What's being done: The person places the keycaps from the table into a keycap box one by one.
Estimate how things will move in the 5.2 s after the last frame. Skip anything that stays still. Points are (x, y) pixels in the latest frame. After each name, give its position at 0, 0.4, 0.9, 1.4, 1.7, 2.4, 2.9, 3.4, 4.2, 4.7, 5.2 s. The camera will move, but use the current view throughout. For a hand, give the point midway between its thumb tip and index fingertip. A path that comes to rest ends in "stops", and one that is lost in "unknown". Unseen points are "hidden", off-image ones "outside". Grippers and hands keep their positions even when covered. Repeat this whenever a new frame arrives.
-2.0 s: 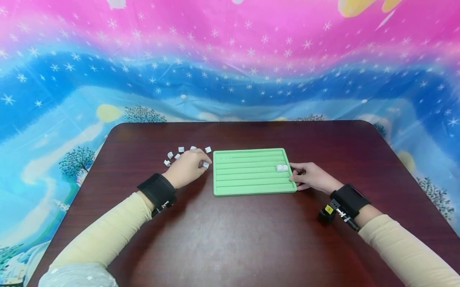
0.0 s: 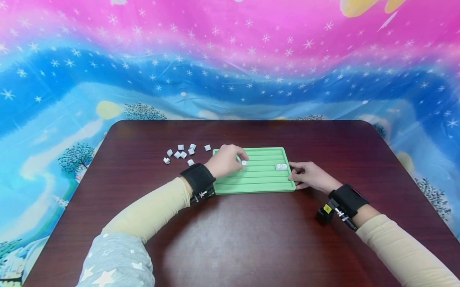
white keycap: (244, 163) (249, 162) (254, 159) (264, 160) (268, 161) (271, 165) stops
left hand: (249, 164) (254, 164) (259, 161) (269, 161) (272, 161) (272, 166) (271, 166) (267, 164) (270, 165) (274, 162) (255, 154)

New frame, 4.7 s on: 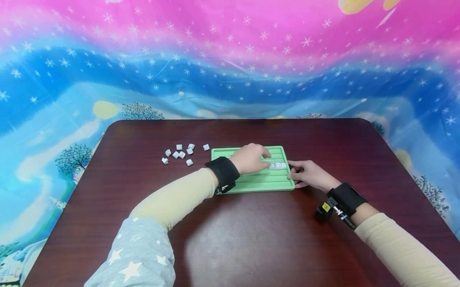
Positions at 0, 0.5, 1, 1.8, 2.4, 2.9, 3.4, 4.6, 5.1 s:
white keycap: (189, 163) hidden hidden (189, 163) (192, 164) (197, 157) (209, 155) (229, 157) (237, 159)
left hand: (273, 161) (254, 153) (211, 154) (192, 164) (193, 165) (198, 158) (211, 156) (233, 158) (241, 161)

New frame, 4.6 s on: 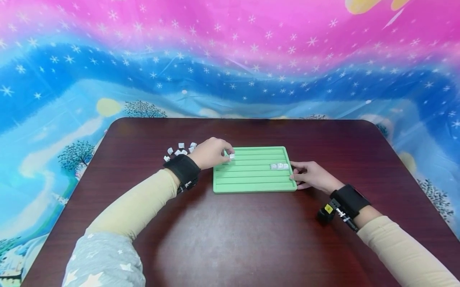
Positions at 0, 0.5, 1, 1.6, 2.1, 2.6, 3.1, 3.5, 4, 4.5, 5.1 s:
white keycap: (231, 156) (239, 159) (248, 160) (256, 162) (261, 164) (268, 165) stops
left hand: (235, 158) (243, 161) (251, 161) (260, 163) (264, 164) (268, 165) (267, 166) (264, 165) (267, 166) (266, 164) (276, 163)

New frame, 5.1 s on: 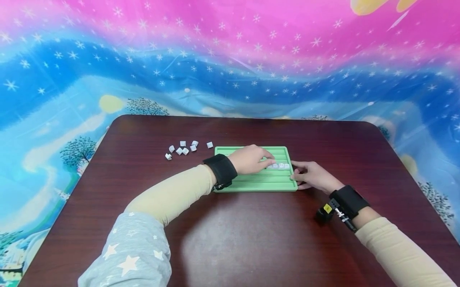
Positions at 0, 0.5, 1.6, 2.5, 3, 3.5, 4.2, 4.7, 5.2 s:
white keycap: (185, 151) (185, 151) (186, 151) (186, 149) (188, 148) (195, 149) (198, 146) (203, 148) (213, 150)
left hand: (277, 163) (256, 155) (190, 150) (190, 150) (192, 147) (198, 148) (200, 147) (206, 148) (217, 149)

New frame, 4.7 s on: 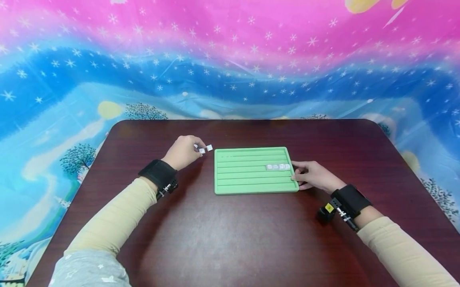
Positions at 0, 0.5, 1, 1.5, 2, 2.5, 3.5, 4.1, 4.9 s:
white keycap: (202, 151) (212, 152) (222, 154) (232, 156) (236, 159) (237, 162) (240, 162) (252, 163) (262, 167)
left hand: (205, 151) (216, 151) (226, 153) (236, 156) (244, 162) (242, 163) (243, 164) (256, 166) (263, 168)

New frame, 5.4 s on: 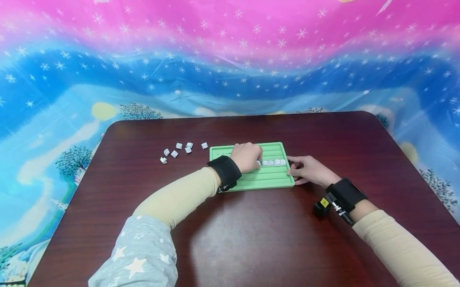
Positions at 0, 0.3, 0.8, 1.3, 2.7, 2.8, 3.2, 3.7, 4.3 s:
white keycap: (163, 160) (163, 160) (163, 160) (163, 160) (164, 158) (163, 159) (164, 159) (167, 155) (173, 156)
left hand: (260, 165) (258, 165) (259, 165) (258, 164) (169, 160) (168, 161) (168, 160) (172, 157) (178, 156)

